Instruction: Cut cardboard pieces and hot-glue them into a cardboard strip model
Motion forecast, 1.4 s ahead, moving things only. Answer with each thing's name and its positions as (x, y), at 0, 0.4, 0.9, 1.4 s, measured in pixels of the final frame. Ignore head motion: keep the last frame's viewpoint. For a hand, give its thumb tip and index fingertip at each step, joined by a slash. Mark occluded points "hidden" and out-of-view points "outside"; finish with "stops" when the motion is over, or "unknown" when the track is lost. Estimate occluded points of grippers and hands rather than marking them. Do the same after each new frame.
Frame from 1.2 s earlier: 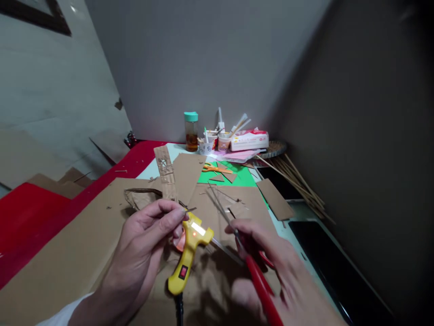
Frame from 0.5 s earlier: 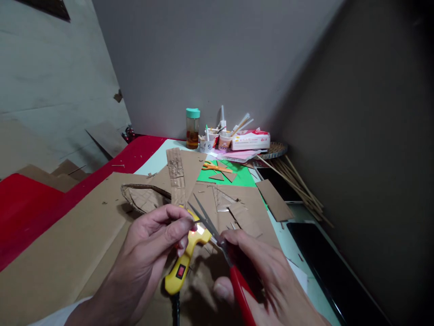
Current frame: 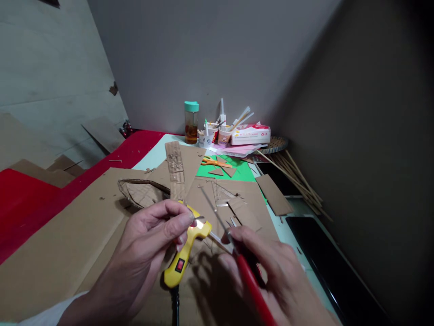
decorated cardboard strip: (176, 172) (184, 178) (164, 157) (129, 132)
large red-handled scissors: (235, 249) (248, 209) (246, 214) (246, 214)
short cardboard sliver: (199, 217) (202, 224) (183, 205) (152, 183)
left hand: (199, 215)/(190, 224) (203, 216)/(193, 227) (186, 200)/(179, 205) (158, 179)/(148, 184)
right hand: (225, 250)/(225, 254) (258, 214)/(250, 210) (186, 269)/(178, 265) (186, 261)/(176, 270)

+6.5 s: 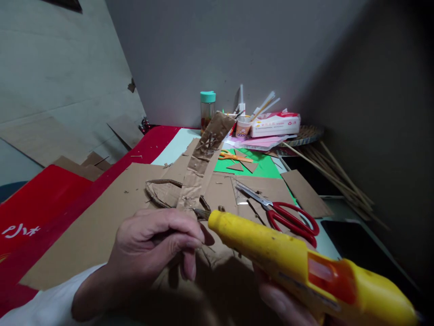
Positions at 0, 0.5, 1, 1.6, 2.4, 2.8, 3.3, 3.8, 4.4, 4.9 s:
decorated cardboard strip: (201, 163) (202, 165) (201, 164) (192, 160) (202, 170) (205, 169) (221, 181) (206, 186) stops
yellow hot glue gun: hidden hidden (297, 252) (262, 215) (235, 221) stops
short cardboard sliver: (205, 246) (207, 247) (206, 244) (196, 239) (204, 250) (229, 222) (216, 226) (214, 231) (213, 230) (216, 222)
left hand: (200, 235)/(211, 246) (200, 232)/(210, 245) (198, 234)/(210, 247) (190, 224)/(198, 238) (198, 238)/(205, 254) (195, 232)/(216, 243) (208, 252)/(234, 266) (216, 258)/(243, 272) (216, 255)/(241, 280) (207, 223)/(199, 224)

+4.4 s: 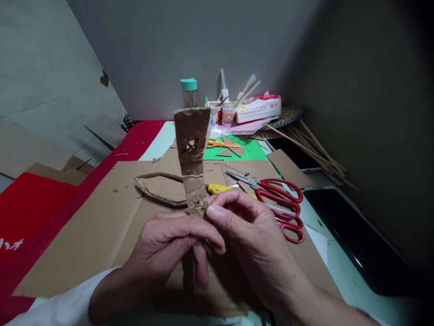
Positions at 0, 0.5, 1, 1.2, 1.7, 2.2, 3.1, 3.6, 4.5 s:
decorated cardboard strip: (193, 168) (195, 167) (184, 173) (184, 175) (188, 177) (186, 177) (185, 186) (204, 183) (173, 175)
left hand: (209, 230)/(233, 246) (198, 205)/(191, 207) (199, 205)/(191, 215) (199, 208)/(189, 216) (202, 211)/(192, 220) (197, 207)/(190, 219) (199, 210)/(201, 219) (202, 209)/(198, 211) (189, 191)/(180, 204)
right hand: (204, 209)/(214, 211) (206, 207)/(218, 204) (206, 207)/(212, 214) (202, 207)/(212, 217) (206, 205)/(211, 214) (205, 209)/(207, 217) (210, 212)/(217, 206) (213, 209)/(220, 200) (267, 169)/(267, 190)

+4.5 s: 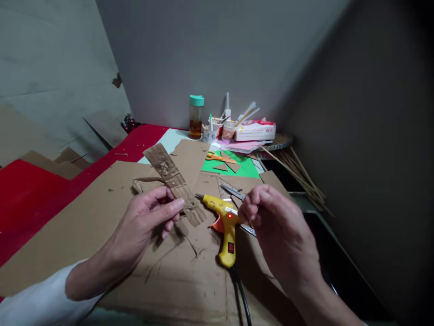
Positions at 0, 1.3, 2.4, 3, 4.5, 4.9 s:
decorated cardboard strip: (175, 183) (172, 161) (237, 205) (250, 220) (177, 149) (146, 119)
left hand: (188, 199)/(178, 211) (156, 174)/(164, 169) (182, 200)/(179, 196) (187, 207)/(170, 224) (154, 178)/(154, 186) (136, 164)/(134, 169)
right hand: (260, 189)/(258, 207) (222, 209)/(224, 205) (231, 202)/(237, 216) (237, 225)/(236, 211) (217, 215)/(218, 221) (181, 275)/(163, 275)

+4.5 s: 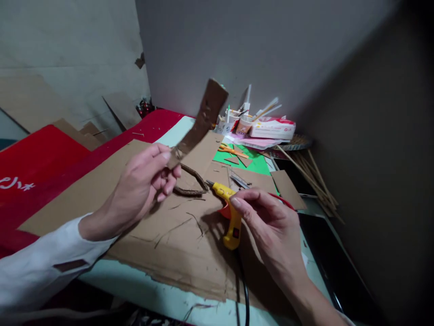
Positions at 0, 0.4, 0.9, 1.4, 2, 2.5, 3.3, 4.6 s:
decorated cardboard strip: (199, 129) (176, 94) (191, 114) (225, 161) (231, 179) (221, 180) (221, 169) (227, 175)
long thin cardboard sliver: (197, 222) (197, 222) (202, 215) (209, 206) (218, 204) (208, 204) (208, 200) (212, 206)
left hand: (173, 155)/(173, 162) (158, 139)/(157, 143) (169, 151)/(166, 152) (192, 175)/(192, 174) (198, 188)/(196, 187) (195, 191)/(201, 198) (197, 194)/(201, 196) (198, 206)/(200, 210)
right hand: (230, 198)/(230, 203) (191, 244)/(173, 242) (180, 227)/(179, 238) (225, 208)/(220, 215) (233, 202)/(236, 191) (229, 200)/(229, 201) (227, 205)/(219, 203) (231, 209)/(230, 216)

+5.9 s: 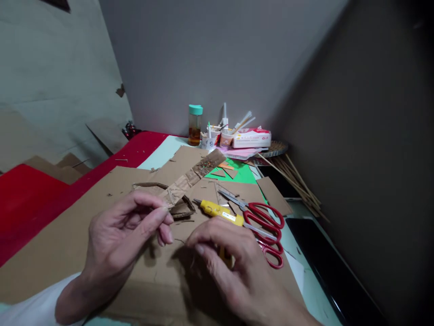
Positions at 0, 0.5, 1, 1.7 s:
decorated cardboard strip: (193, 177) (199, 180) (214, 197) (224, 201)
long thin cardboard sliver: (180, 241) (191, 237) (193, 234) (192, 254)
left hand: (166, 209)/(166, 212) (163, 218)/(165, 220) (181, 230)/(184, 235) (187, 234)/(191, 246)
right hand: (198, 247)/(188, 261) (202, 227)/(200, 235) (203, 231)/(203, 242) (224, 204)/(221, 225)

